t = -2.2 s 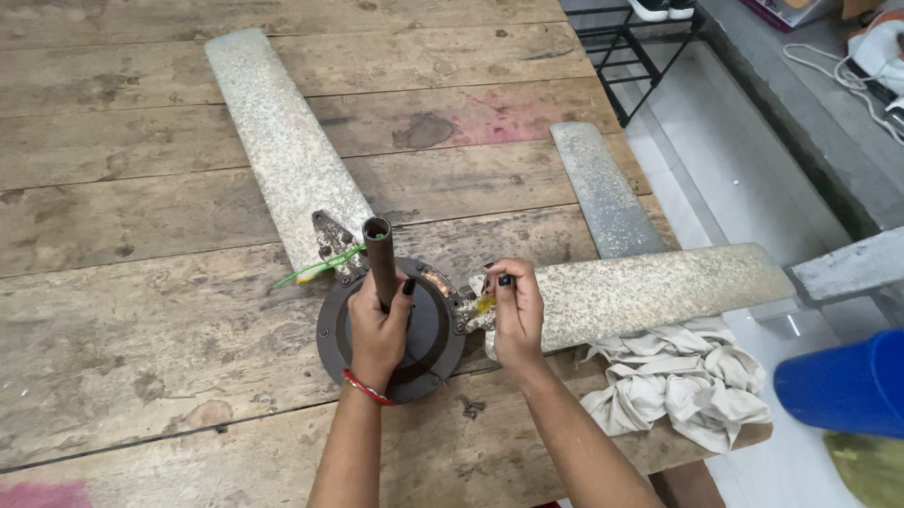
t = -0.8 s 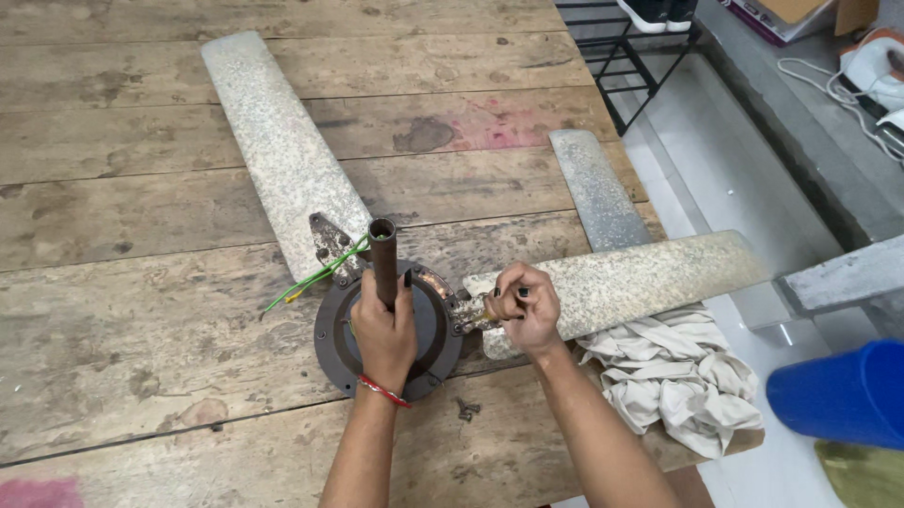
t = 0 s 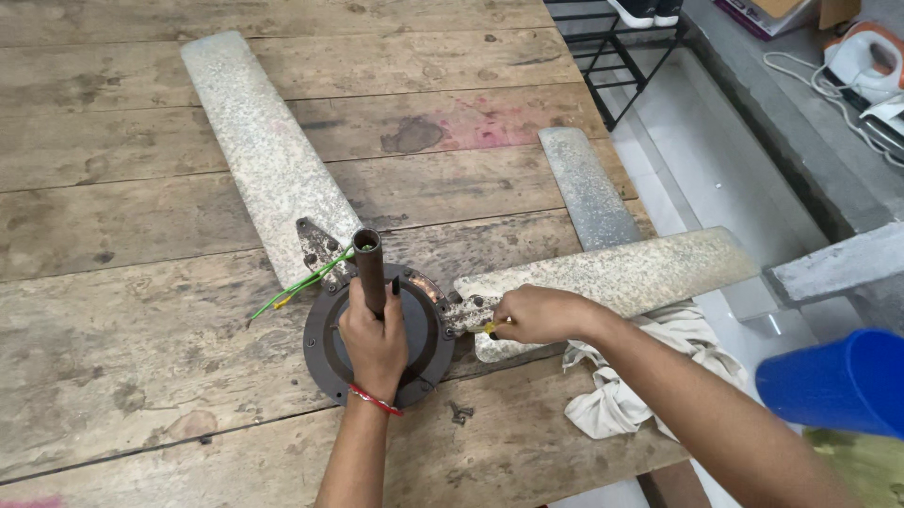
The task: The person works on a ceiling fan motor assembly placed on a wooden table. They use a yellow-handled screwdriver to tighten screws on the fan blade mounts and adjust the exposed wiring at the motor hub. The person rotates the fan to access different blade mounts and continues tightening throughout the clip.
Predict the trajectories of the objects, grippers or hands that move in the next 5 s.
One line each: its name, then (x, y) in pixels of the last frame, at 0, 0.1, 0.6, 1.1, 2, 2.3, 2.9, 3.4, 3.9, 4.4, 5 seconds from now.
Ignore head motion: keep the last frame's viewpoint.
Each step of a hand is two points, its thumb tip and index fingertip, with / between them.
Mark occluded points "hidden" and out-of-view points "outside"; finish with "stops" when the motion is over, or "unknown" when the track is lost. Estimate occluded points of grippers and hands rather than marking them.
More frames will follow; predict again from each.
yellow-handled screwdriver: (490, 327) (491, 330) (494, 327) hidden hidden hidden (392, 340) (395, 342) (397, 341) (395, 341) (465, 307)
left hand: (390, 287)/(384, 293) (390, 286)/(384, 293) (389, 287)/(383, 295) (402, 337)/(370, 343) (454, 331)/(455, 317) (453, 334)/(445, 320) (405, 347)/(406, 340) (409, 347)/(407, 340) (410, 349)/(406, 340) (409, 348)/(406, 341) (468, 317)/(472, 293)
right hand: (498, 334)/(502, 335) (496, 336)/(500, 338) (497, 334)/(493, 321) (495, 320)/(498, 322) (445, 323)/(466, 296) (451, 328)/(448, 317) (448, 333)/(456, 327) (451, 332)/(451, 320) (455, 334)/(459, 333) (460, 335)/(445, 330) (479, 297)/(473, 280)

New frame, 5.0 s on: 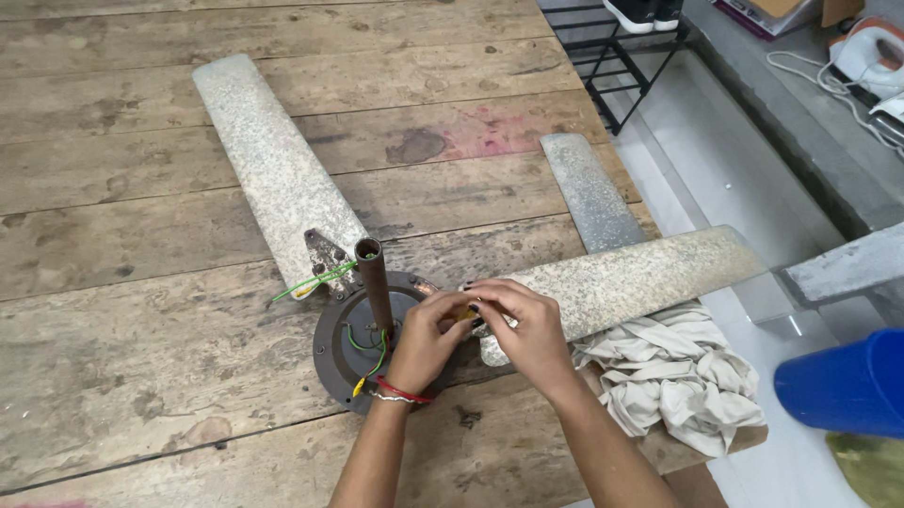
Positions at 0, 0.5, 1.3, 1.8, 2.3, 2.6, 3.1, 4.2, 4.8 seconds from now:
yellow-handled screwdriver: (465, 312) (465, 307) (456, 301) (460, 302) (467, 308) (466, 308) (466, 309) (488, 354) (479, 335)
left hand: (469, 322)/(473, 298) (468, 319)/(469, 299) (458, 317)/(463, 295) (458, 316)/(464, 289) (464, 320)/(469, 297) (462, 321)/(465, 299) (463, 321)/(468, 301) (386, 321)/(362, 292) (401, 318)/(393, 330)
right hand: (478, 303)/(472, 286) (482, 315)/(478, 281) (488, 316)/(479, 287) (487, 314)/(477, 281) (483, 315)/(468, 284) (482, 312)/(468, 287) (482, 312)/(468, 289) (496, 361)/(489, 349) (486, 341)/(478, 330)

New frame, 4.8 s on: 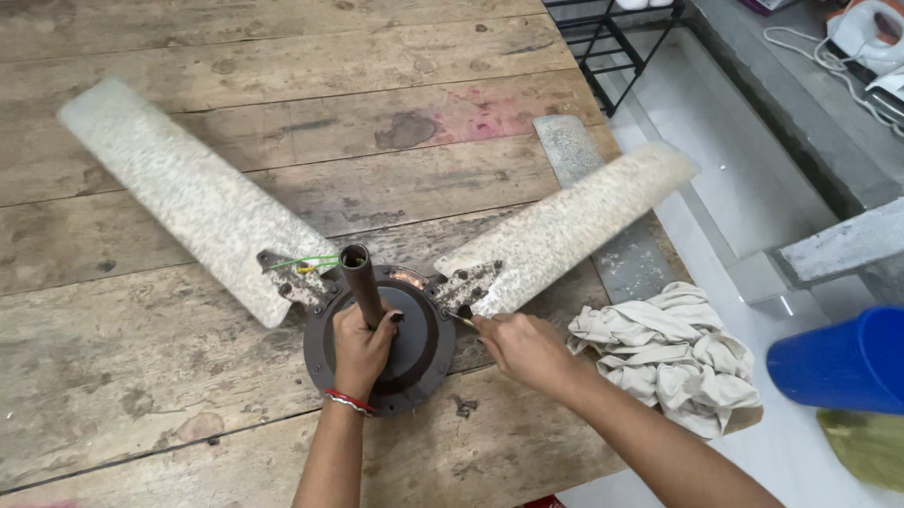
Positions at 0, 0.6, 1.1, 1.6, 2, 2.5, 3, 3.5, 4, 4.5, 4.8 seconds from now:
ceiling fan with dark motor and speckled blades: (380, 339) (383, 342) (383, 339) (378, 329) (371, 326) (380, 324) stops
yellow-handled screwdriver: (476, 325) (461, 294) (479, 326) hidden hidden hidden hidden hidden (493, 345) (462, 309) (498, 339)
left hand: (398, 307)/(390, 320) (400, 309)/(393, 324) (403, 302)/(395, 306) (399, 291)/(392, 273) (394, 292)/(369, 263) (449, 353)/(431, 293) (443, 361)/(434, 294) (449, 368)/(438, 307) (446, 368)/(444, 315) (441, 368)/(438, 315) (442, 368)/(442, 303)
right hand: (484, 330)/(475, 319) (486, 293)/(471, 296) (493, 326)/(490, 324) (489, 337)/(490, 339) (464, 358)/(479, 350) (469, 336)/(477, 337) (452, 327)/(446, 351) (457, 299)/(450, 317) (517, 326)/(491, 330) (457, 281)/(438, 294) (504, 312)/(486, 319)

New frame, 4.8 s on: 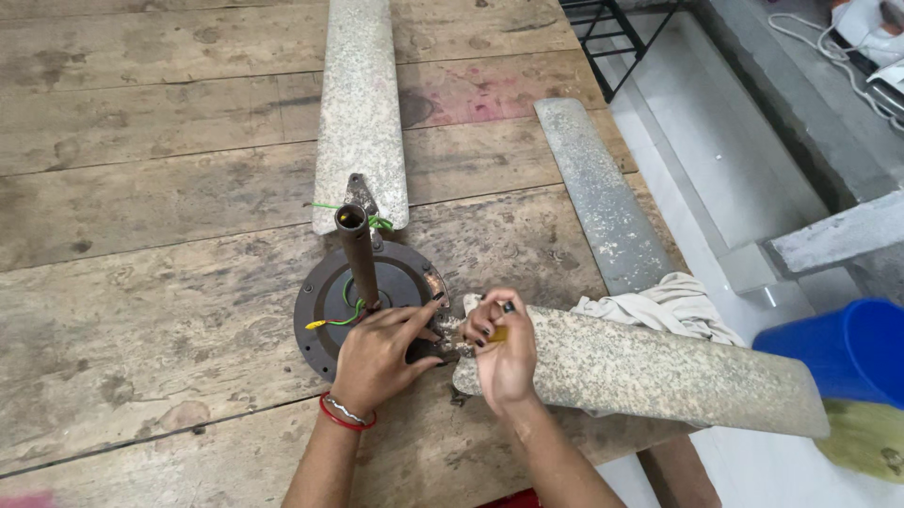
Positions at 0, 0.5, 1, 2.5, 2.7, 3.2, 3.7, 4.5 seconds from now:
yellow-handled screwdriver: (497, 334) (502, 300) hidden (454, 298) (453, 297) (448, 263) (449, 270) (452, 270)
left hand: (438, 364)/(438, 298) (438, 359)/(438, 294) (428, 350)/(415, 315) (422, 321)/(413, 284) (420, 320)/(412, 280) (417, 306)/(427, 270) stops
right hand: (503, 306)/(485, 314) (503, 276)/(491, 298) (390, 328)/(390, 341) (466, 325)/(464, 275) (468, 350)/(459, 279) (505, 371)/(477, 267) (492, 400)/(495, 292) (477, 404)/(501, 305)

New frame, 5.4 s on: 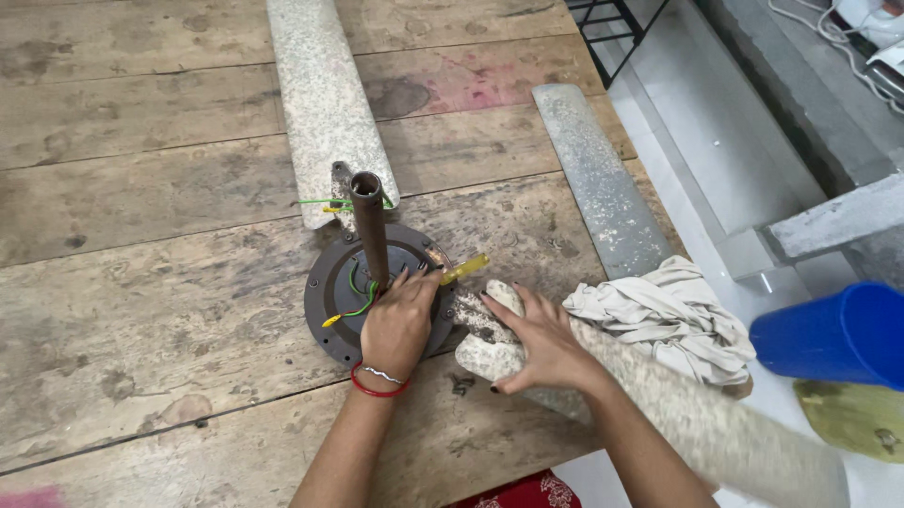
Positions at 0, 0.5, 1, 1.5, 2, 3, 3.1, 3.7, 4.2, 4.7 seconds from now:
yellow-handled screwdriver: (459, 271) (454, 265) (457, 264) (455, 264) (454, 263) (488, 290) (493, 296) (498, 327) (494, 329) (489, 327)
left hand: (422, 297)/(438, 274) (424, 291)/(432, 267) (427, 294)/(436, 268) (425, 292)/(433, 270) (423, 294)/(434, 269) (446, 321)/(438, 284) (451, 325)/(440, 279) (453, 326)/(443, 272) (452, 325)/(446, 274) (470, 325)/(428, 255)
right hand: (502, 400)/(484, 295) (489, 397)/(481, 303) (458, 320)/(468, 295) (458, 313)/(457, 309) (451, 315)/(457, 302) (503, 296)/(507, 277) (518, 308)/(522, 287) (513, 346)/(519, 328) (505, 347)/(511, 326) (493, 339)/(490, 318)

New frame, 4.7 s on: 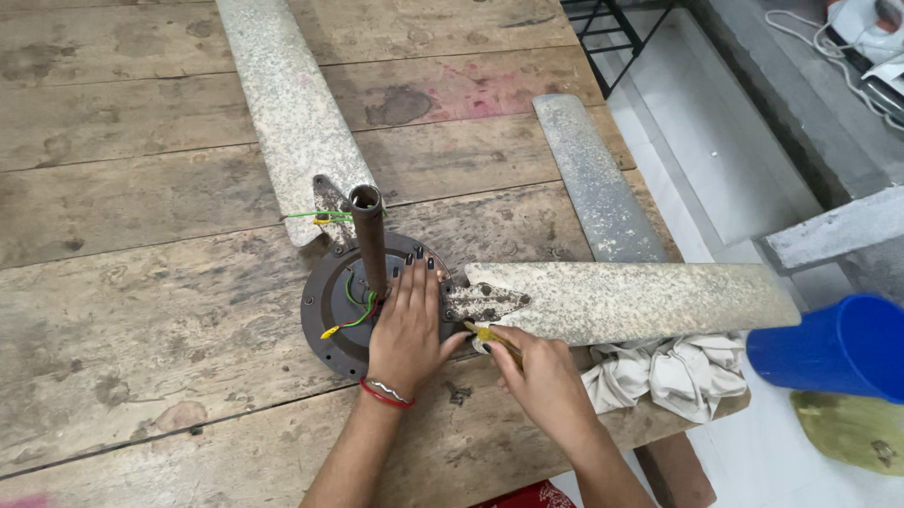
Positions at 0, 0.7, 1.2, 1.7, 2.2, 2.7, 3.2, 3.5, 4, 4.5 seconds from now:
yellow-handled screwdriver: (490, 336) (490, 327) (493, 323) (482, 316) (478, 313) (486, 313) (492, 332) stops
right hand: (493, 348)/(491, 327) (496, 335)/(484, 321) (501, 333)/(485, 316) (513, 319)/(483, 313) (503, 311)/(474, 312) (505, 324)/(485, 303) (510, 339)/(495, 324) (514, 335)/(500, 323) (506, 328)/(502, 336) (502, 333)/(507, 350)

